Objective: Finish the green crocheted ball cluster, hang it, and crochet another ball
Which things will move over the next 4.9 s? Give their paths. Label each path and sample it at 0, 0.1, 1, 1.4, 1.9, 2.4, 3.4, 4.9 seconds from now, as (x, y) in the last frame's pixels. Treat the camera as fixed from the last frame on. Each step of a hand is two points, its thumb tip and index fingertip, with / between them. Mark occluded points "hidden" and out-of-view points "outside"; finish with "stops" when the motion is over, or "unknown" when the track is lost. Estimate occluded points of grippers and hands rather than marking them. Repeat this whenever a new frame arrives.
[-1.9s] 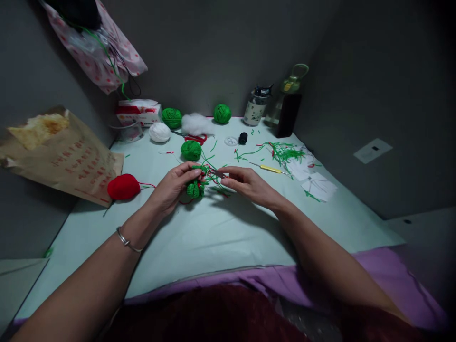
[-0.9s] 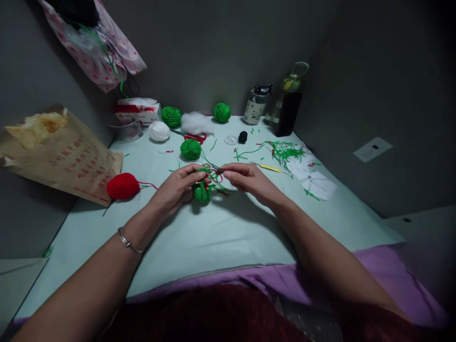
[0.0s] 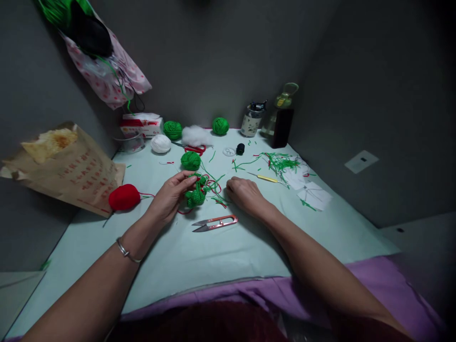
green crocheted ball cluster: (195, 196) (199, 196) (193, 213) (200, 212) stops
small green crocheted ball: (202, 181) (202, 181) (202, 181) (202, 181) (202, 181) (197, 176) (187, 167) (193, 207)
left hand: (201, 178)/(197, 177) (201, 178)/(198, 177) (201, 190)/(199, 194) (207, 183)/(207, 183) (179, 166)/(177, 166) (197, 169)/(198, 167) (184, 166)/(190, 160) (210, 177)/(213, 180)
right hand: (230, 190)/(229, 193) (232, 191)/(230, 194) (227, 190)/(221, 187) (221, 182)/(221, 186) (226, 175)/(228, 178) (226, 177)/(227, 179) (219, 191)/(220, 192) (214, 193)/(216, 196)

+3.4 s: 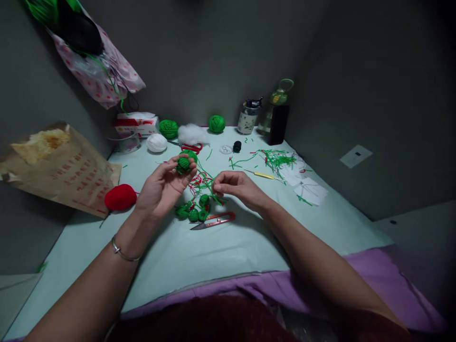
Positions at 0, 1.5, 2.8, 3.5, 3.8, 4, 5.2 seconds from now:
small green crocheted ball: (183, 165) (190, 205) (206, 196) stops
left hand: (180, 164)/(186, 158) (205, 175)/(210, 178) (203, 178)/(201, 192) stops

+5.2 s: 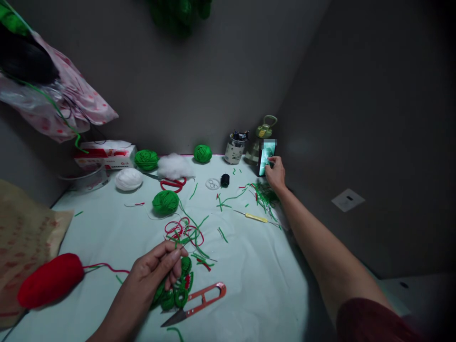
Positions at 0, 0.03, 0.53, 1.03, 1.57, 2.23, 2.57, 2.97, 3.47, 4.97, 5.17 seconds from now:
left hand: (182, 248)/(181, 263) (182, 248)/(181, 264) (182, 250)/(183, 259) (185, 254)/(186, 265) (188, 261)/(191, 268) (187, 257)/(186, 270) (188, 258)/(185, 273) (191, 258)/(188, 270) (190, 257)/(188, 270) (190, 258)/(189, 273) (192, 261)/(192, 275)
right hand: (268, 167)/(269, 160) (268, 167)/(269, 160) (266, 164)/(268, 164) (223, 203)/(217, 203) (227, 210)/(224, 208) unknown

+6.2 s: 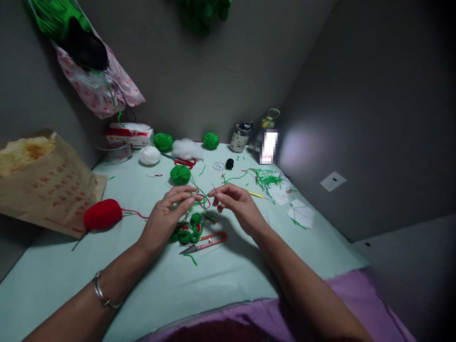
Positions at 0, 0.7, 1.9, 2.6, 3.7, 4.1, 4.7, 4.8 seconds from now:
left hand: (196, 198)/(201, 200) (197, 196)/(202, 207) (201, 209)/(210, 198) (200, 210)/(209, 196) (199, 212)/(209, 197) (199, 213)/(208, 198) (194, 210)/(205, 198) (193, 210)/(206, 198)
right hand: (217, 194)/(215, 197) (208, 195)/(209, 201) (204, 207)/(204, 211) (206, 205)/(202, 205) (205, 205)/(204, 209) stops

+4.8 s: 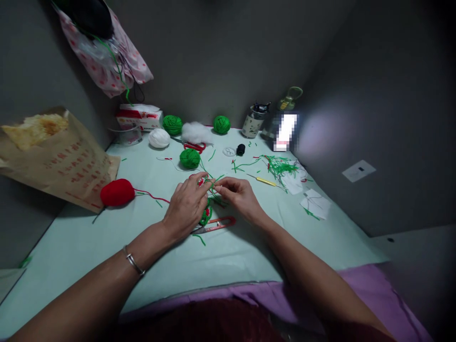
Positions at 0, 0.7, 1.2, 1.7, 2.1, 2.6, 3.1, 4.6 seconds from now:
green crocheted ball cluster: (204, 217) (204, 217) (204, 217) (204, 217) (204, 217) (204, 217) (200, 215) (215, 201)
small green crocheted ball: hidden hidden hidden (203, 204) (198, 194) (198, 194) (228, 200) hidden
left hand: (203, 194)/(215, 182) (203, 194)/(216, 183) (205, 191)/(215, 186) (207, 188)/(204, 189) (201, 188)/(197, 190) (198, 178)/(194, 182) (210, 200)/(206, 196) (212, 189)/(211, 179)
right hand: (212, 189)/(213, 193) (212, 190)/(212, 193) (213, 188)/(212, 191) (211, 192)/(208, 193) (213, 190)/(211, 191) (217, 185)/(216, 187) (244, 171)/(250, 173) (220, 185)/(218, 185)

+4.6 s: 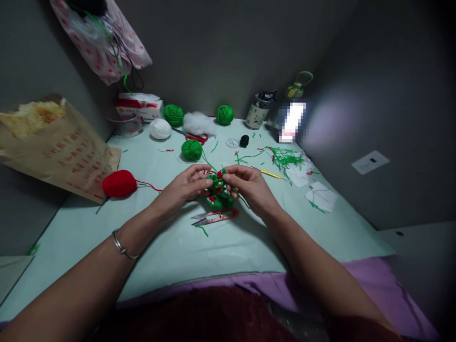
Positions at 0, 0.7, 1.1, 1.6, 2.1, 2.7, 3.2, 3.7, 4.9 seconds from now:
green crocheted ball cluster: (219, 192) (219, 196) (216, 194) (212, 196) (212, 197) (211, 197) (210, 199) (209, 199) (210, 189)
left hand: (215, 180)/(214, 170) (223, 189)/(210, 188) (224, 187)/(225, 188) (220, 183)/(223, 181) (219, 185)/(220, 184) (221, 185)/(220, 186) (220, 185)/(218, 186) (220, 181)/(211, 187) (218, 176)/(213, 183)
right hand: (223, 175)/(221, 175) (228, 169)/(228, 171) (230, 168)/(231, 169) (236, 168)/(235, 168) (225, 177)/(224, 178) (224, 177)/(223, 179) (223, 178)/(221, 180) (221, 180)/(218, 181) (218, 181)/(217, 186)

